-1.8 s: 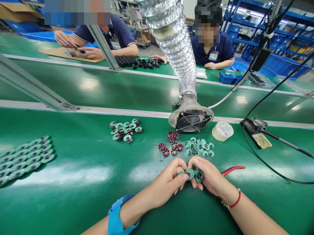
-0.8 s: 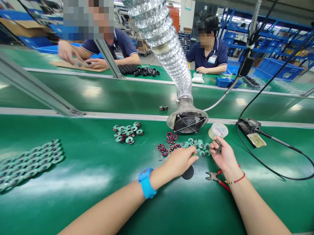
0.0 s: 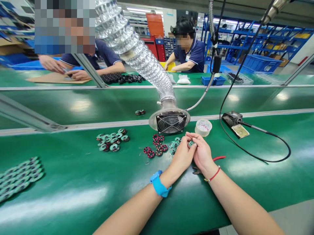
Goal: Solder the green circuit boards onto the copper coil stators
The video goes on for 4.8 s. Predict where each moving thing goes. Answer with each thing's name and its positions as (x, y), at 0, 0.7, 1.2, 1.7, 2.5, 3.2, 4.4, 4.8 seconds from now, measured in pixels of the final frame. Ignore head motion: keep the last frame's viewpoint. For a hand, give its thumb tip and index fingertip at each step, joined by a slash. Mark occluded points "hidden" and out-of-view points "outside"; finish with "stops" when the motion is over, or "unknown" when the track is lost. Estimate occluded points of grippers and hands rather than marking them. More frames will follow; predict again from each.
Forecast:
soldering iron: (251, 126) (251, 126) (251, 126) (251, 126) (251, 126) (251, 126) (271, 127) (269, 130)
left hand: (195, 144)/(194, 141) (182, 144)/(183, 137) (182, 145)/(184, 137) (181, 134)/(177, 130) (176, 142)/(173, 138) (176, 146)/(179, 148) (186, 138)/(183, 135) (180, 138)/(180, 137)
right hand: (192, 138)/(191, 135) (203, 127)/(199, 127) (206, 170)/(200, 167) (219, 155)/(213, 152) (231, 140)/(226, 140) (253, 134)/(254, 134) (263, 127)/(273, 126) (259, 127)/(265, 126)

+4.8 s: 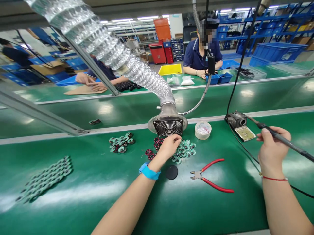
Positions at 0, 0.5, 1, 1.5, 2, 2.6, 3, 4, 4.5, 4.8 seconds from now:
soldering iron: (276, 134) (271, 137) (244, 157) (205, 169) (171, 177) (177, 177) (178, 179) (182, 170) (187, 166) (182, 168)
red-handled cutting pliers: (205, 176) (205, 176) (205, 176) (206, 168) stops
copper coil stator: (151, 157) (151, 157) (151, 157) (152, 157) (165, 178) (168, 175) (170, 177) (169, 172) (171, 173) (174, 172)
green C-shaped circuit board: hidden hidden hidden hidden hidden hidden hidden (166, 159) (178, 165) (172, 170)
left hand: (180, 141)/(180, 140) (173, 146)/(174, 147) (151, 151)/(152, 151) (152, 162)/(154, 162) (160, 176)/(162, 174) (155, 168)/(155, 176) (156, 167)/(153, 175) (163, 157)/(162, 160) (170, 177)/(175, 168) (173, 175)/(174, 173)
right hand: (263, 130)/(272, 129) (256, 130)/(264, 129) (231, 149)/(231, 140) (202, 174)/(196, 167) (166, 182)/(161, 171) (168, 182)/(168, 168) (170, 183)/(167, 174) (175, 172)/(172, 160) (178, 170)/(179, 155) (174, 176)/(174, 159)

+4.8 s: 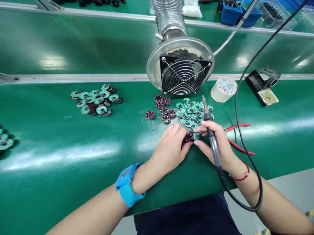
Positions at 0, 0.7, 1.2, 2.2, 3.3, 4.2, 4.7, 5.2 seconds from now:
soldering iron: (211, 134) (200, 137) (197, 136) (215, 153) (227, 160) (220, 145) (217, 138) (202, 138)
green C-shaped circuit board: (196, 136) (190, 137) stops
left hand: (189, 140)/(189, 138) (182, 137)/(184, 141) (185, 137)/(186, 140) (184, 137)/(184, 140) (182, 135)/(182, 139) (181, 135)/(182, 139) (182, 135)/(182, 139) (184, 141)/(183, 142)
right hand: (196, 142)/(200, 123) (190, 143)/(186, 126) (188, 140)/(183, 128) (202, 145)/(198, 130) (209, 157)/(210, 148) unknown

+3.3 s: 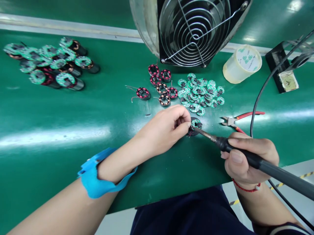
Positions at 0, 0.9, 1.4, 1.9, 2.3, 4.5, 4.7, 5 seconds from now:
soldering iron: (253, 159) (242, 139) (237, 129) (213, 128) (217, 131) (255, 147) (235, 140) (213, 133)
left hand: (186, 123)/(186, 127) (185, 122)/(186, 127) (186, 123)/(186, 127) (188, 130)/(187, 131) (191, 127)/(190, 132) (185, 124)/(186, 132) stops

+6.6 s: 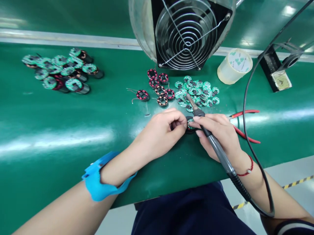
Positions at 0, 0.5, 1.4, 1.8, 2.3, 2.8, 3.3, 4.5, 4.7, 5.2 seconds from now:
soldering iron: (211, 138) (220, 138) (244, 139) (250, 134) (205, 129) (213, 128) (218, 129) (222, 127) (219, 127) (207, 128)
copper coil stator: (191, 127) (191, 127) (191, 126) (191, 127) (191, 127) (188, 126) (190, 124) (90, 84) (94, 89) (94, 89)
green C-shaped circuit board: (191, 123) (192, 124) (192, 123) (193, 124) (192, 124) (198, 123) (200, 126) (107, 91) (90, 85) (90, 85)
copper coil stator: (143, 95) (143, 95) (143, 95) (143, 95) (143, 95) (143, 95) (143, 95) (143, 95) (141, 95) (195, 127)
left hand: (184, 124)/(184, 131) (182, 126)/(183, 133) (182, 125)/(183, 133) (182, 126)/(183, 133) (181, 124)/(183, 129) (191, 127)/(190, 128) (197, 125)/(202, 117) (106, 78)/(103, 67) (143, 96)/(142, 85) (195, 132)/(194, 126)

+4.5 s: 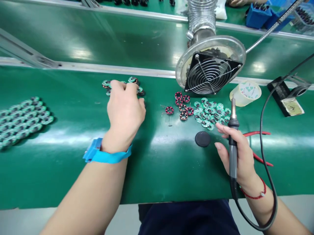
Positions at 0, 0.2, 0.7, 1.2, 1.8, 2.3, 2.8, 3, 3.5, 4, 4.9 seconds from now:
soldering iron: (233, 144) (231, 143) (220, 143) (227, 143) (222, 148) (224, 148) (213, 142) (213, 142) (222, 142) (230, 143) (235, 140)
green C-shaped circuit board: (147, 107) (138, 102) stops
copper coil stator: (169, 110) (168, 110) (209, 141) (216, 141) (211, 144) (211, 144) (204, 139) (205, 140) (207, 139) (207, 139) (204, 138)
green C-shaped circuit board: hidden hidden hidden hidden hidden hidden hidden hidden (193, 109) (197, 115) (218, 135)
left hand: (149, 98)/(148, 90) (169, 111)/(170, 103) (209, 145)/(209, 140) (207, 137)/(202, 144) (202, 129)/(196, 136) (206, 132)/(199, 139) (187, 115)/(185, 117) (192, 117)/(194, 107) (192, 110)/(192, 108) (195, 116)/(192, 120) (203, 140)/(204, 141)
right hand: (215, 145)/(221, 127) (216, 144)/(218, 129) (209, 146)/(204, 134) (209, 145)/(213, 131) (207, 148)/(207, 138) (207, 148)/(207, 140) (201, 143)/(200, 133) (203, 143)/(201, 133) (210, 143)/(209, 129) (216, 141)/(218, 128) (217, 143)/(225, 125)

